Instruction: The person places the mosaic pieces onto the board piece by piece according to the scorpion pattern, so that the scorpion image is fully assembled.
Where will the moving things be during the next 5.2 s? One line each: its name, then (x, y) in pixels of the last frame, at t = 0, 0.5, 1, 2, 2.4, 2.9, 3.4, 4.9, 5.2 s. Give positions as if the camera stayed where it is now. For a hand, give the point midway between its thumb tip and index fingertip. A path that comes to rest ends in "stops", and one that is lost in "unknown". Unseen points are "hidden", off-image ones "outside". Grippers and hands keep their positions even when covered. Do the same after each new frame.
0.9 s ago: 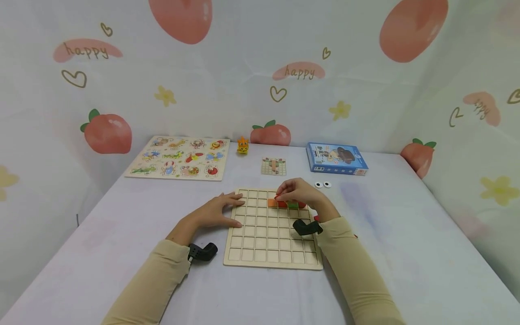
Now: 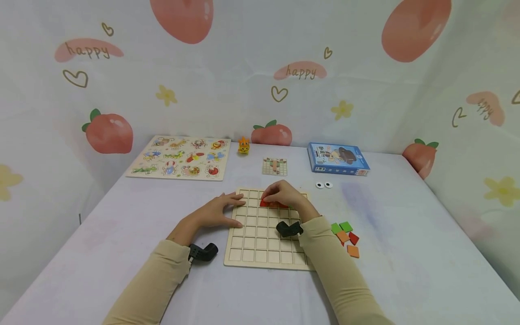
green square mosaic piece: (345, 227) (345, 227) (345, 227) (345, 227) (345, 227) (345, 227) (345, 227) (346, 225) (337, 220)
right hand: (260, 199) (259, 201) (259, 202) (275, 200) (291, 207) (313, 214) (332, 220) (345, 224) (337, 217)

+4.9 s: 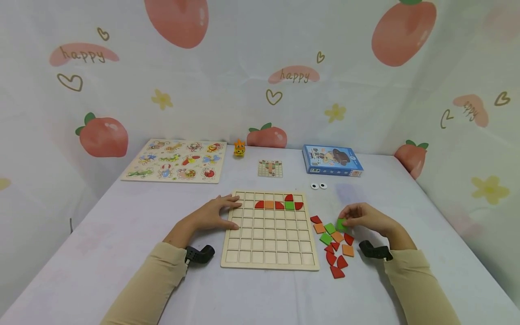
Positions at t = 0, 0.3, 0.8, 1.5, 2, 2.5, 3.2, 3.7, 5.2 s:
green square mosaic piece: (341, 225) (332, 220) (312, 209) (273, 199) (255, 198) (249, 203) stops
right hand: (339, 224) (331, 217) (310, 207) (271, 197) (253, 196) (246, 199) (245, 202) (246, 202) (305, 210)

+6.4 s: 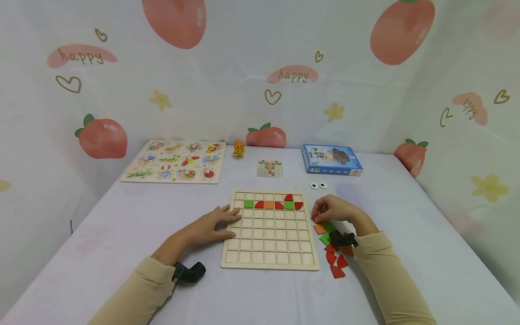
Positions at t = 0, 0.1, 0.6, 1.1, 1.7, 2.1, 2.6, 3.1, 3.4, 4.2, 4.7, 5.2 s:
red quarter-circle mosaic piece: (315, 218) (315, 218) (298, 203) (271, 195) (253, 192) (249, 194) stops
right hand: (313, 221) (312, 220) (293, 203) (268, 194) (249, 192) (246, 193) (247, 194) (247, 197) (247, 197) (261, 191) (285, 193) (309, 203)

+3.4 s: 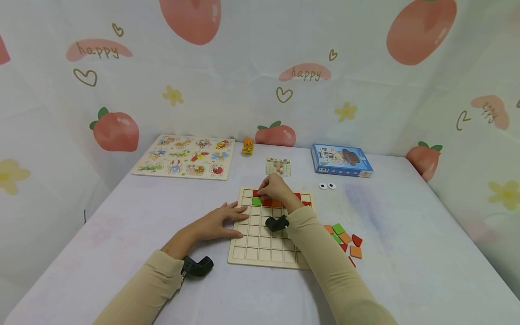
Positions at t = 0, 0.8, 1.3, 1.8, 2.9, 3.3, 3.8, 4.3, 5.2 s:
red quarter-circle mosaic piece: (357, 240) (357, 240) (357, 240) (357, 240) (357, 240) (356, 238) (356, 237) (357, 233) (325, 217)
right hand: (255, 194) (269, 189) (293, 192) (317, 203) (350, 239) (351, 240) (352, 241) (351, 237) (323, 219)

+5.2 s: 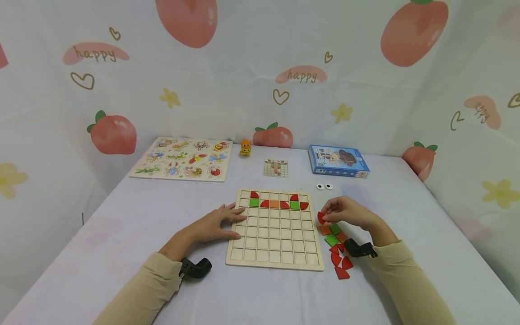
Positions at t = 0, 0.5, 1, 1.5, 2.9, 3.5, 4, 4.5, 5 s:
red quarter-circle mosaic piece: (322, 218) (295, 207) (265, 196) (249, 198) (244, 202) stops
right hand: (320, 219) (292, 207) (262, 197) (246, 196) (242, 201) (247, 197) (268, 195) (304, 201) (326, 187)

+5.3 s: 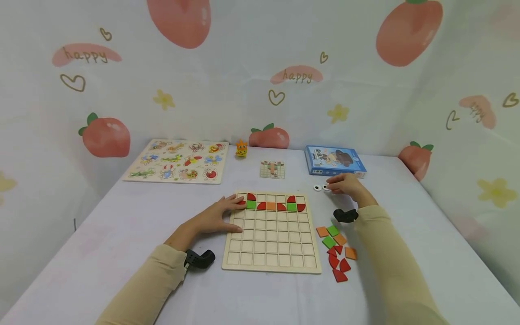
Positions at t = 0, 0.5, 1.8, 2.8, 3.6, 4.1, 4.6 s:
white eye piece with black pupil: (326, 188) (326, 187) (281, 197) stops
right hand: (326, 185) (324, 188) (280, 195) (278, 197) (296, 183) (314, 183) (313, 187)

